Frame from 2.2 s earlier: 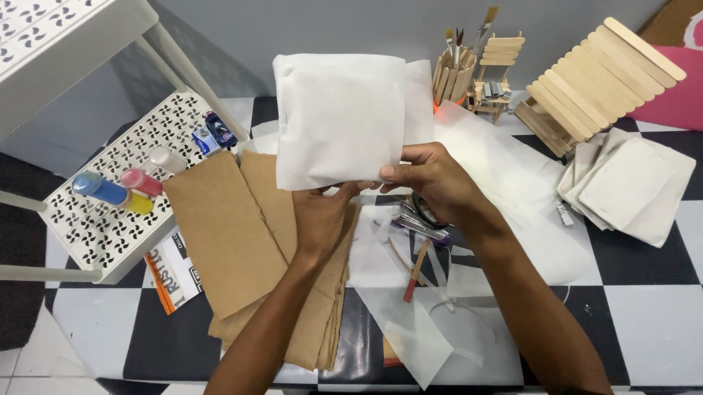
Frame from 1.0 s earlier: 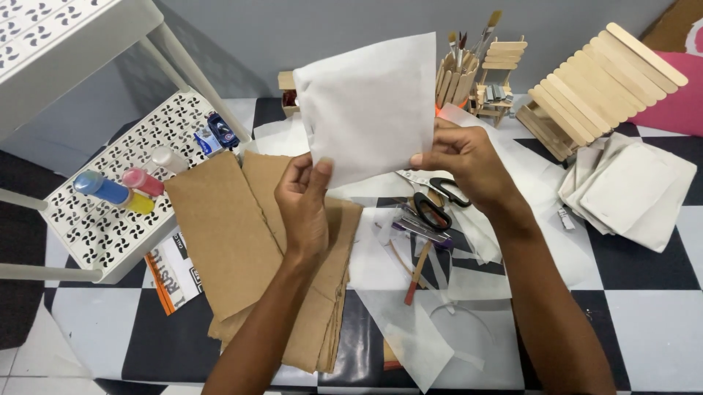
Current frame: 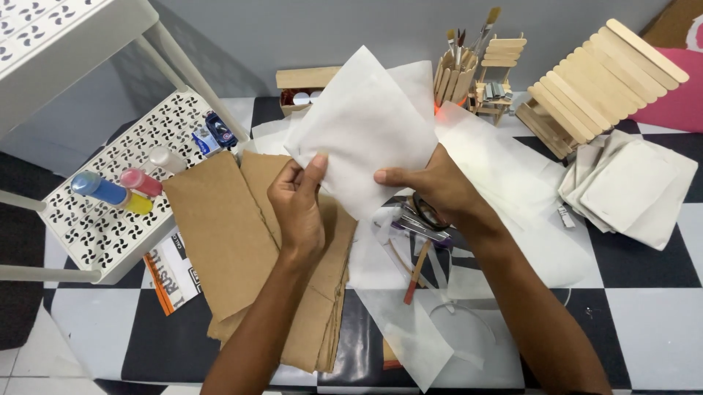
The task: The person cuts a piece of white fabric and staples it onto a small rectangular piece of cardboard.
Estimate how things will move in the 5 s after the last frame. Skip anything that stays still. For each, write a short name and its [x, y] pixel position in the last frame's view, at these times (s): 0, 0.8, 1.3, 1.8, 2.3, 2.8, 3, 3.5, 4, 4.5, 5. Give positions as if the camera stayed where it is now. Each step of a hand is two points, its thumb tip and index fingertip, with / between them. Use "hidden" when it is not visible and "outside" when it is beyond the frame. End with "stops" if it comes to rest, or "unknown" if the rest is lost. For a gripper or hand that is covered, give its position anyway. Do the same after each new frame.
white fabric-covered cardboard square: [362, 132] [358, 121] [383, 145] [375, 159] [354, 129] [347, 132] [359, 143] [368, 145] [344, 128] [346, 128] [326, 115]
purple stapler: [422, 227] [422, 227] [422, 227] [422, 227] [422, 227] [422, 227] [422, 227] [422, 227] [422, 227] [422, 227] [408, 219]
left hand: [324, 154]/[323, 152] [343, 157]/[331, 151] [368, 173]/[353, 160] [333, 157]/[339, 156] [379, 177]/[371, 164] [354, 162]/[352, 152] [352, 166]/[354, 164] [361, 172]/[375, 174] [355, 167]/[353, 158] [363, 164]/[355, 157] [345, 162]/[328, 147]
right hand: [364, 170]/[374, 140] [362, 158]/[370, 135] [406, 141]/[421, 132] [415, 163]/[416, 158] [394, 148]/[395, 150] [376, 152]/[375, 155] [368, 166]/[369, 157] [376, 179]/[375, 159] [377, 165]/[379, 132] [362, 166]/[367, 166] [401, 232]/[406, 204]

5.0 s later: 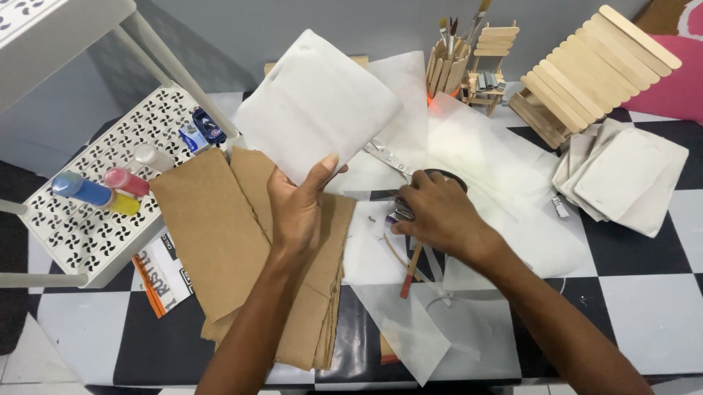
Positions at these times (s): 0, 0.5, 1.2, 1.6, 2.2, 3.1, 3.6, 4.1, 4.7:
white fabric-covered cardboard square: [317, 108] [333, 109] [353, 121] [326, 111] [326, 119] [324, 123] [328, 124] [315, 121] [318, 123]
purple stapler: [404, 213] [393, 189] [396, 185] [404, 169] [389, 194] stops
left hand: [338, 156]/[321, 141] [351, 164]/[335, 152] [364, 174]/[352, 169] [346, 160]/[340, 151] [349, 160]/[344, 148] [354, 167]/[350, 157] [366, 175]/[366, 162] [358, 164]/[339, 146] [367, 168]/[345, 149]
right hand: [397, 226]/[402, 197] [388, 177]/[371, 175] [387, 175]/[382, 182] [417, 150]/[387, 152] [376, 213]/[373, 180] [376, 176]/[374, 177] [381, 181]/[386, 180] [369, 178]/[370, 179] [369, 176]/[364, 176]

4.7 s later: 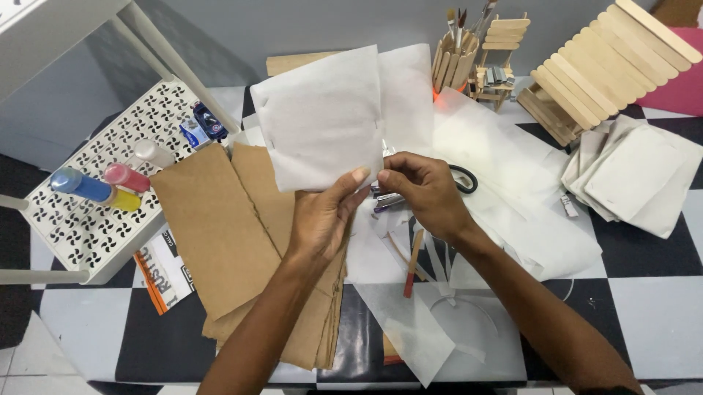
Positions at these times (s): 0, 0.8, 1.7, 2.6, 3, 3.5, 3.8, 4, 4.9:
white fabric-covered cardboard square: [321, 121] [311, 116] [316, 122] [308, 122] [306, 122] [296, 117] [316, 124] [319, 127] [333, 127]
purple stapler: [388, 197] [393, 193] [391, 197] [406, 182] [398, 192] [397, 187] [403, 182] [410, 185] [420, 174]
left hand: [370, 167]/[348, 147] [360, 160]/[333, 142] [363, 160]/[330, 141] [361, 159]/[346, 149] [362, 156]/[336, 142] [356, 158]/[318, 136] [374, 170]/[335, 138] [372, 172]/[332, 142] [387, 173]/[354, 146]
right hand: [373, 175]/[368, 175] [384, 202]/[384, 184] [377, 180]/[367, 184] [397, 168]/[390, 176] [386, 177]/[380, 184] [391, 168]/[380, 174] [376, 177]/[386, 168] [377, 178]/[387, 168] [382, 183]/[397, 168]

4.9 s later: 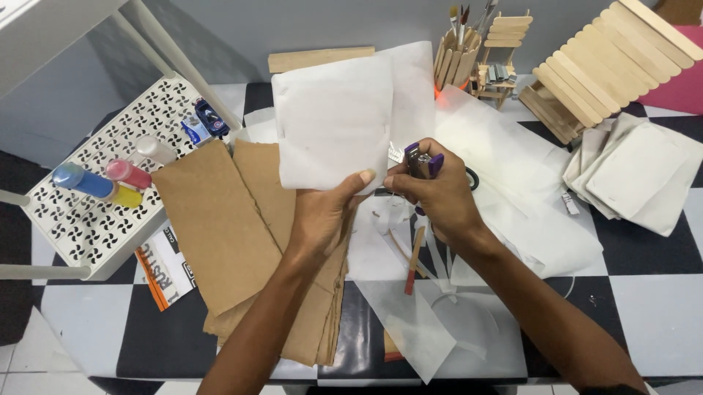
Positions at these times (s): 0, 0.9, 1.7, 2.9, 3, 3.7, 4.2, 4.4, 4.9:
white fabric-covered cardboard square: [334, 124] [323, 122] [328, 125] [351, 90] [363, 96] [356, 111] [353, 106] [350, 105] [333, 104]
purple stapler: [421, 171] [395, 204] [400, 204] [422, 169] [417, 174] [421, 176] [420, 174] [416, 172] [396, 190]
left hand: [388, 170]/[355, 143] [373, 169]/[346, 146] [376, 173]/[344, 153] [349, 165]/[340, 152] [372, 165]/[357, 146] [382, 164]/[365, 150] [374, 166]/[361, 158] [371, 163]/[360, 156] [356, 159]/[344, 153]
right hand: [383, 180]/[398, 165] [379, 170]/[365, 196] [377, 169]/[370, 192] [389, 160]/[404, 145] [385, 162]/[399, 149] [388, 168]/[405, 154] [386, 164]/[404, 148] [383, 161]/[405, 145] [378, 154]/[369, 177]

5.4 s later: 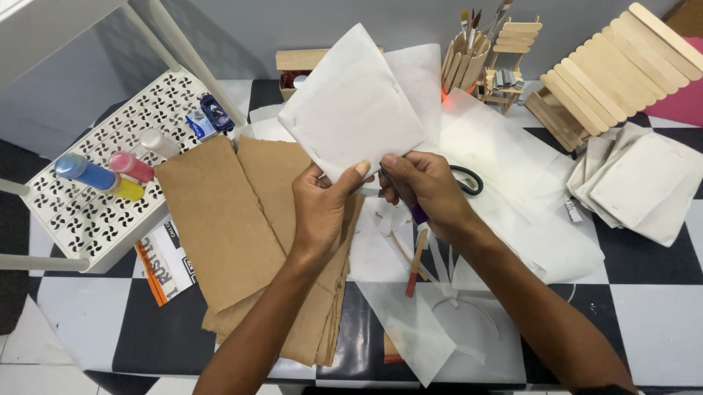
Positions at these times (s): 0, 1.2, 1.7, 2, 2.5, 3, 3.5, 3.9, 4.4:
white fabric-covered cardboard square: [350, 108] [354, 110] [333, 100] [374, 142] [371, 165] [393, 128] [336, 111] [333, 110] [333, 130]
purple stapler: [405, 194] [404, 194] [448, 148] [461, 144] [437, 152] [472, 146] [401, 185] [403, 193] [403, 193]
left hand: [370, 163]/[358, 158] [374, 165]/[360, 163] [351, 155]/[343, 147] [358, 162]/[356, 151] [358, 157]/[350, 152] [375, 164]/[362, 139] [331, 148]/[315, 129] [332, 150]/[310, 132] [375, 169]/[368, 145]
right hand: [384, 154]/[382, 181] [384, 160]/[384, 182] [451, 110]/[428, 121] [422, 141]/[443, 121] [406, 161]/[418, 133] [433, 134]/[452, 115] [399, 196]/[396, 179] [410, 150]/[382, 148] [398, 168]/[392, 155]

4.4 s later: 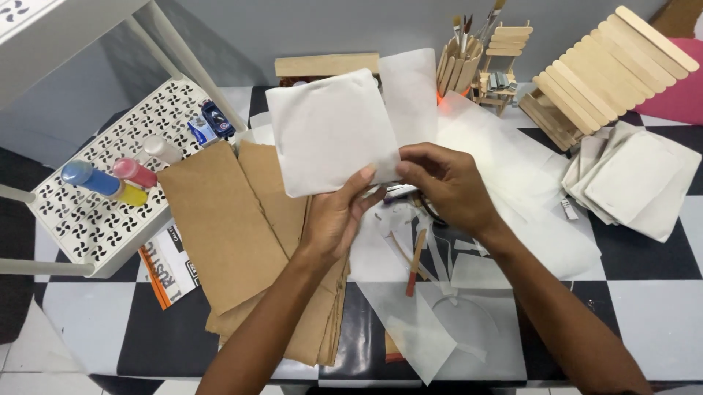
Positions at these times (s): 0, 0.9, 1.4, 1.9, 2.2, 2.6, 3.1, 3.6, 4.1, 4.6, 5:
white fabric-covered cardboard square: [333, 133] [294, 128] [296, 132] [289, 137] [291, 140] [288, 141] [305, 126] [330, 124] [345, 112] [372, 120] [374, 121]
black-handled scissors: [427, 205] [472, 176] [392, 208] [376, 203] [374, 201] [372, 197] [411, 148] [437, 160] [454, 157] stops
left hand: [374, 169]/[367, 147] [341, 156]/[328, 139] [345, 157]/[341, 150] [348, 162]/[339, 151] [351, 165]/[341, 154] [350, 167]/[343, 157] [359, 164]/[342, 148] [356, 173]/[351, 153] [358, 168]/[353, 144] [372, 169]/[373, 155] [375, 173]/[378, 162]
right hand: [397, 169]/[390, 156] [488, 210]/[491, 164] [379, 257]/[380, 204] [358, 236]/[367, 198] [358, 234]/[368, 200] [357, 229]/[366, 207] [407, 185]/[428, 159] [441, 171]/[448, 141] [376, 182]/[371, 180] [387, 186]/[381, 168] [388, 184]/[382, 172]

